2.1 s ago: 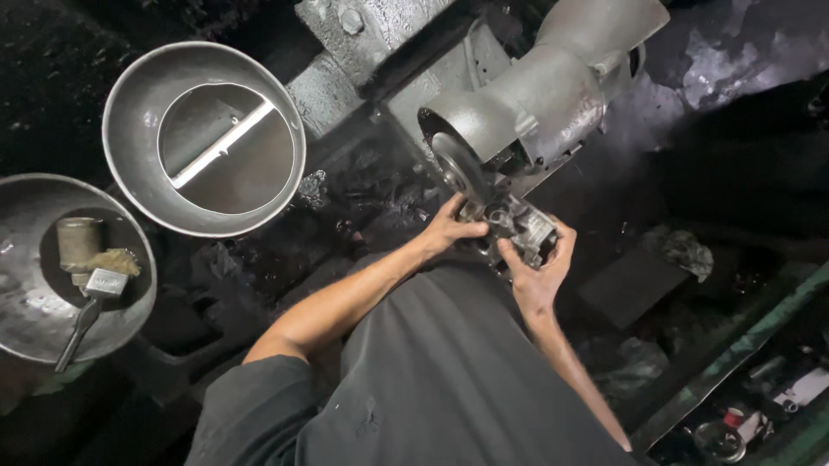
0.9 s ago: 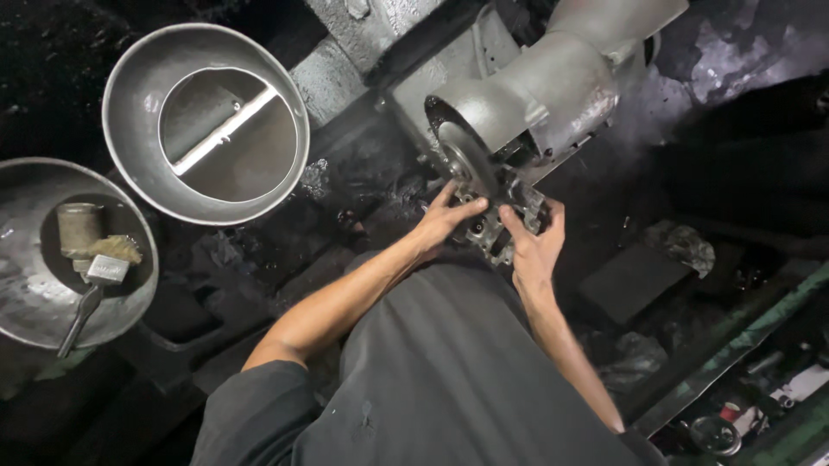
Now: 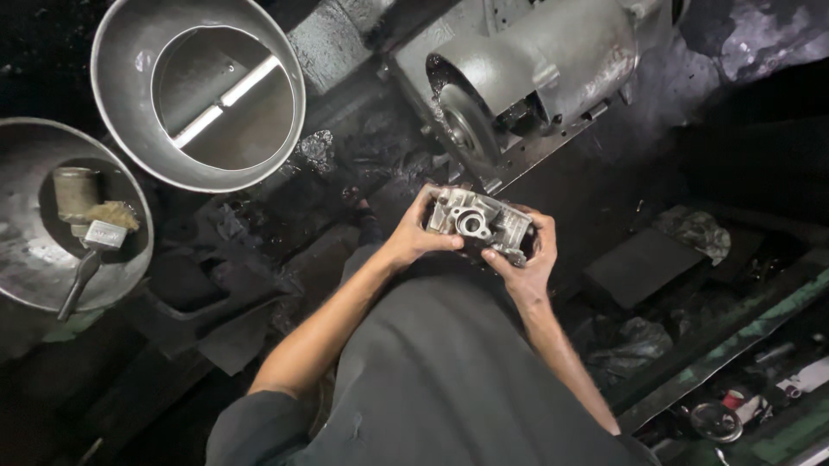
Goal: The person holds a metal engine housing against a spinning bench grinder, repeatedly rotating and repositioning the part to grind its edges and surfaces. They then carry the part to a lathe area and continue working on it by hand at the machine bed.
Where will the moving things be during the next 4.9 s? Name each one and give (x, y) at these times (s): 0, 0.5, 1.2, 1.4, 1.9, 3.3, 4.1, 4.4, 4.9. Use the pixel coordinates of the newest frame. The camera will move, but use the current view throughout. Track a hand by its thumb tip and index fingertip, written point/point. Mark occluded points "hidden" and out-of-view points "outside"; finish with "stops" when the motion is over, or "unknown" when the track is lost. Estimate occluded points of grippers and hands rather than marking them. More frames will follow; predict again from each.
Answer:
metal engine housing: (478, 225) (496, 248) (515, 222) (517, 215) (509, 211) (494, 207) (541, 224) (545, 264) (511, 230)
left hand: (462, 241)/(458, 193) (475, 283)/(477, 200) (495, 233)/(495, 191) (492, 207)/(498, 178) (488, 195)/(493, 173) (468, 202)/(457, 200) (507, 234)/(490, 191) (499, 312)/(527, 215) (478, 224)/(501, 204)
right hand: (482, 251)/(519, 215) (489, 276)/(527, 241) (527, 244)/(541, 197) (515, 220)/(540, 188) (518, 196)/(517, 168) (515, 166)/(503, 164) (585, 196)/(556, 190) (595, 235)/(557, 216) (544, 191)/(520, 196)

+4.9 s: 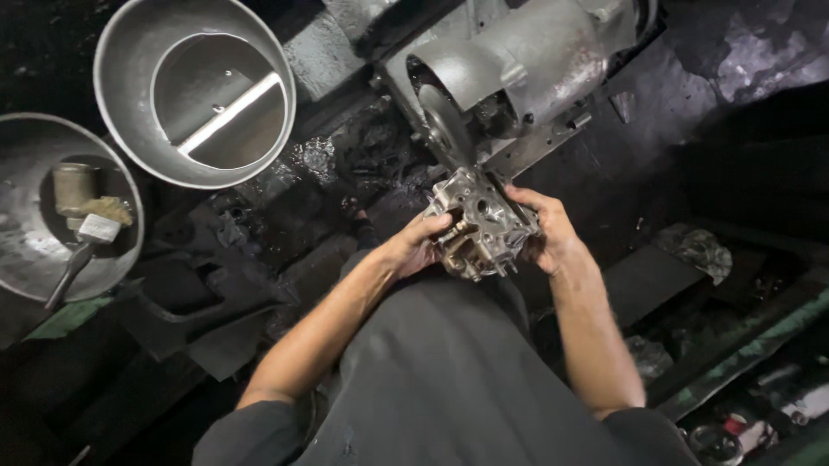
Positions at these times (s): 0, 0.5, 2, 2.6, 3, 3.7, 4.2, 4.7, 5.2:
metal engine housing: (482, 225) (474, 214) (477, 208) (506, 229) (484, 204) (468, 214) (434, 232) (465, 196) (471, 185)
left hand: (446, 216)/(474, 200) (437, 201)/(460, 189) (447, 219)/(466, 189) (478, 271)/(482, 195) (468, 199)/(470, 180) (452, 213)/(460, 189) (429, 267)/(419, 204) (450, 217)/(450, 180) (459, 181)/(472, 163)
right hand: (514, 188)/(493, 194) (503, 177)/(484, 185) (501, 170)/(483, 176) (555, 216)/(524, 177) (515, 172)/(498, 159) (497, 182)/(480, 167) (460, 258)/(449, 196) (462, 206)/(488, 174) (435, 180)/(478, 151)

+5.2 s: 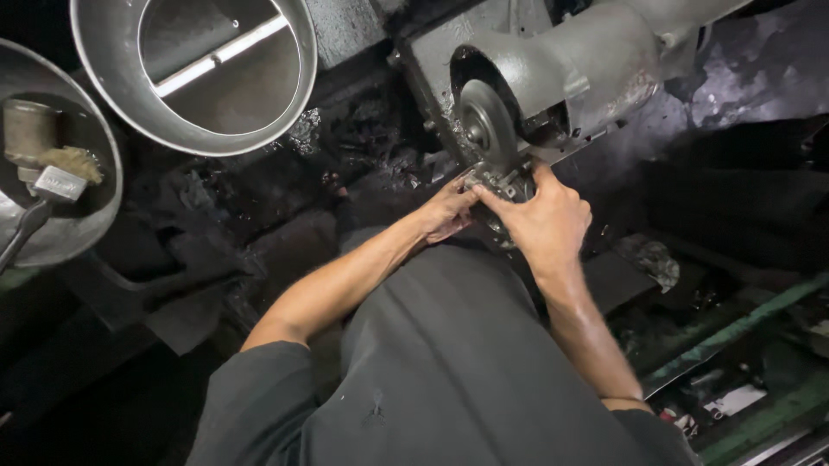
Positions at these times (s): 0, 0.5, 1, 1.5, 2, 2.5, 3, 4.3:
metal engine housing: (501, 194) (520, 180) (497, 195) (491, 207) (480, 206) (484, 205) (495, 200) (437, 221)
left hand: (484, 186)/(496, 168) (490, 182)/(506, 164) (481, 196)/(491, 165) (471, 212)/(461, 177) (465, 209)/(458, 182) (460, 216)/(462, 182) (470, 195)/(483, 171) (382, 211)/(424, 173)
right hand: (478, 189)/(523, 165) (488, 181)/(542, 168) (477, 198)/(526, 176) (520, 187)/(517, 168) (503, 184)/(503, 165) (491, 204)/(510, 173) (469, 195)/(521, 168) (436, 315)/(505, 214)

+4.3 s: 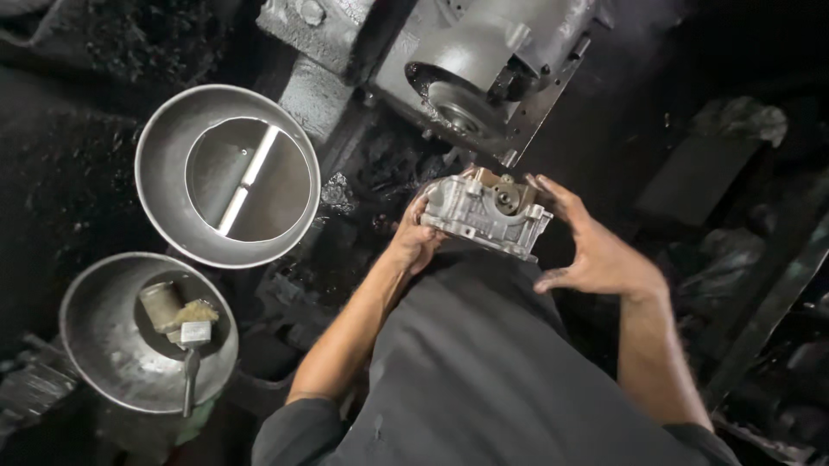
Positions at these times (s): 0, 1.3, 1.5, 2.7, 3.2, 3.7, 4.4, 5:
metal engine housing: (484, 214) (608, 171) (600, 171) (590, 175) (616, 167) (582, 207) (553, 202) (570, 177)
left hand: (435, 231)/(453, 179) (580, 190)/(558, 151) (581, 175)/(569, 152) (562, 217)/(554, 178) (564, 210)/(561, 176) (509, 205)/(555, 189) (542, 249)/(509, 164) (541, 167)/(554, 138)
right hand: (529, 293)/(540, 175) (640, 186)/(639, 160) (713, 138)/(683, 122) (620, 173)/(593, 169) (649, 179)/(622, 154) (614, 248)/(619, 185) (590, 166)/(548, 171) (588, 152)/(596, 114)

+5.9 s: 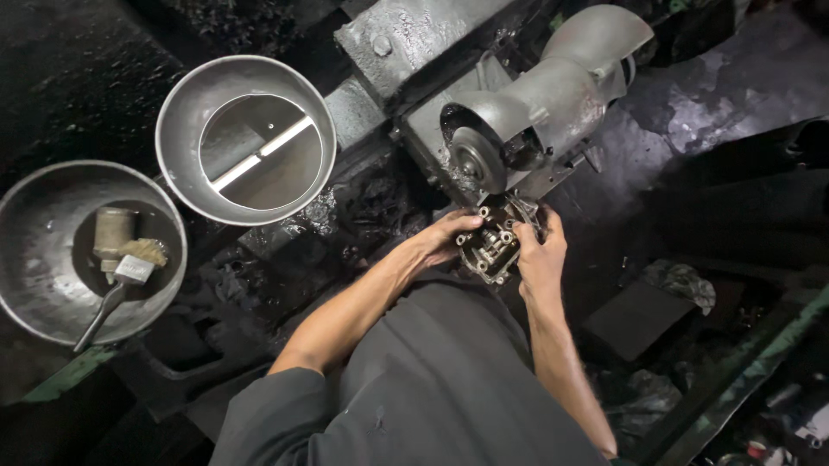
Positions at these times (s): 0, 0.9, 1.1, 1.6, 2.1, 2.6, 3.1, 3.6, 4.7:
metal engine housing: (499, 236) (544, 246) (554, 228) (529, 225) (497, 225) (547, 223) (497, 229) (512, 238) (519, 233)
left hand: (479, 218)/(497, 213) (529, 239)/(539, 222) (530, 220)/(545, 213) (511, 221)/(524, 217) (495, 221)/(503, 213) (518, 229)/(527, 215) (493, 228)/(499, 217) (486, 223)/(503, 221) (485, 210)/(530, 210)
right hand: (520, 222)/(531, 201) (592, 246)/(579, 216) (576, 258)/(588, 213) (556, 234)/(559, 201) (530, 228)/(519, 202) (574, 240)/(576, 202) (531, 237)/(521, 205) (532, 253)/(541, 221) (509, 255)/(547, 209)

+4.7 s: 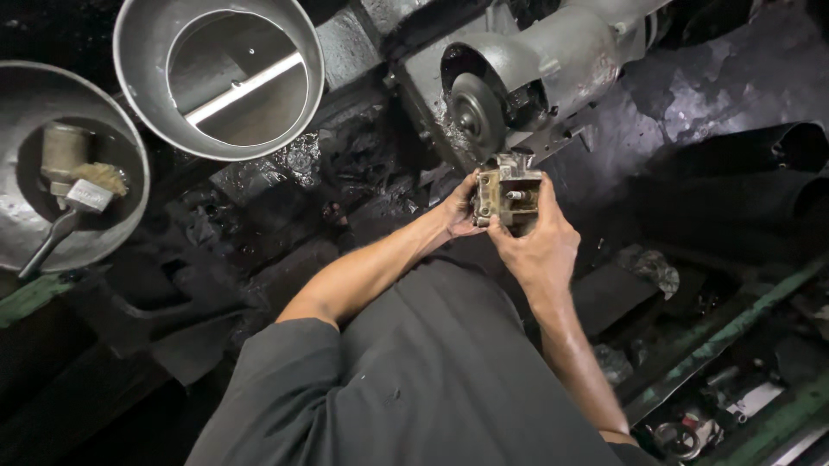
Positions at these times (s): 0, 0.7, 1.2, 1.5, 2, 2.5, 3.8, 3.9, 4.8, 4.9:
metal engine housing: (508, 194) (491, 189) (476, 206) (492, 209) (484, 188) (485, 184) (502, 190) stops
left hand: (475, 168)/(521, 173) (448, 168)/(503, 173) (468, 219)/(467, 187) (492, 226)/(460, 179) (506, 202)/(457, 155) (511, 193)/(463, 140) (506, 179)/(484, 149) (498, 179)/(478, 152) (461, 180)/(462, 147) (463, 180)/(468, 149)
right hand: (495, 215)/(541, 170) (470, 215)/(523, 166) (499, 227)/(504, 184) (532, 196)/(509, 184) (521, 181)/(482, 171) (523, 189)/(486, 175) (516, 174)/(475, 166) (519, 172)/(476, 163) (549, 173)/(521, 158) (553, 169)/(530, 155)

